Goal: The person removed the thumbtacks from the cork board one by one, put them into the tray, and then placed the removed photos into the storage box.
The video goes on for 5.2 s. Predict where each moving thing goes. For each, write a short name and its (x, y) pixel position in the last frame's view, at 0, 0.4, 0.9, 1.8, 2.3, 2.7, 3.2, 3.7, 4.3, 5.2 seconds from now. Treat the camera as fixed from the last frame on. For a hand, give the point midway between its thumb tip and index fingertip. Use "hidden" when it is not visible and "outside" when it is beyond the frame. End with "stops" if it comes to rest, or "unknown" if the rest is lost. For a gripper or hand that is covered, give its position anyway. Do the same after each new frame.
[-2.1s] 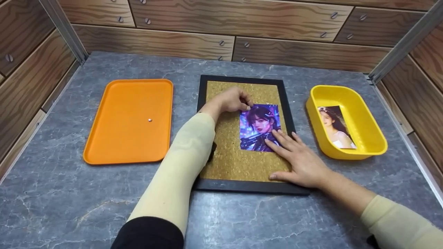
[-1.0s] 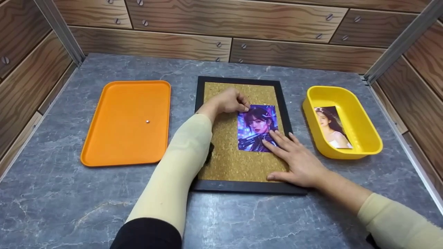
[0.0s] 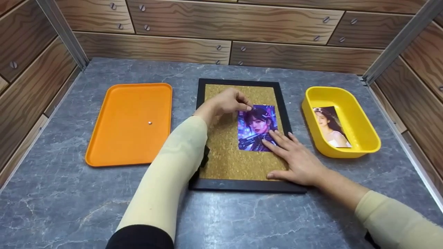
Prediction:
silver thumbtack: (251, 108) (249, 105) (244, 103) hidden hidden hidden hidden hidden hidden hidden
left hand: (256, 113) (254, 110) (249, 108) (240, 101) (231, 94) (217, 90) (200, 88) (183, 88) (166, 94) (156, 103)

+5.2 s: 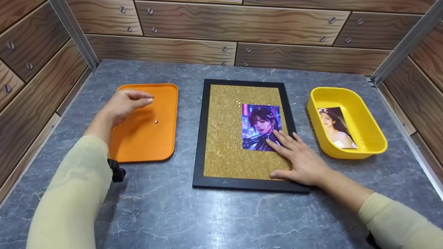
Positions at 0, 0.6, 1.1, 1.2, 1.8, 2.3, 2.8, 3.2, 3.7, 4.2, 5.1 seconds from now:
left hand: (162, 103) (160, 110) (160, 113) (160, 113) (161, 116) (161, 116) (161, 115) (160, 113) (157, 104) (167, 94) (206, 86)

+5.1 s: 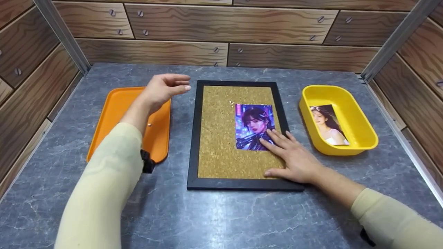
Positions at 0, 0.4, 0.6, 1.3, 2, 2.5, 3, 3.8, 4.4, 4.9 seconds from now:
left hand: (198, 88) (212, 91) (217, 91) (231, 96) (240, 100) (245, 102) (246, 103) (245, 105) stops

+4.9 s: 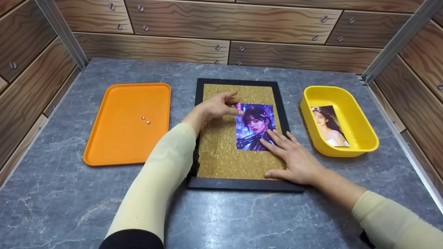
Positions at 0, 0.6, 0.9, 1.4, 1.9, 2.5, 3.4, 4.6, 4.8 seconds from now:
left hand: (245, 106) (246, 105) (246, 104) (246, 102) (247, 106) (248, 111) (248, 115) stops

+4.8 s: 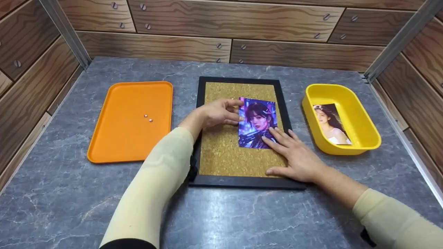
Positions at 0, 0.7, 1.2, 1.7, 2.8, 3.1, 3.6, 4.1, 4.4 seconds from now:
purple cyberpunk portrait photo: (258, 123) (258, 123) (258, 123) (258, 123) (254, 122) (252, 121) (250, 118) (246, 113) (245, 111)
left hand: (249, 116) (249, 118) (249, 119) (249, 119) (246, 117) (244, 114) (242, 109) (238, 105) (237, 103)

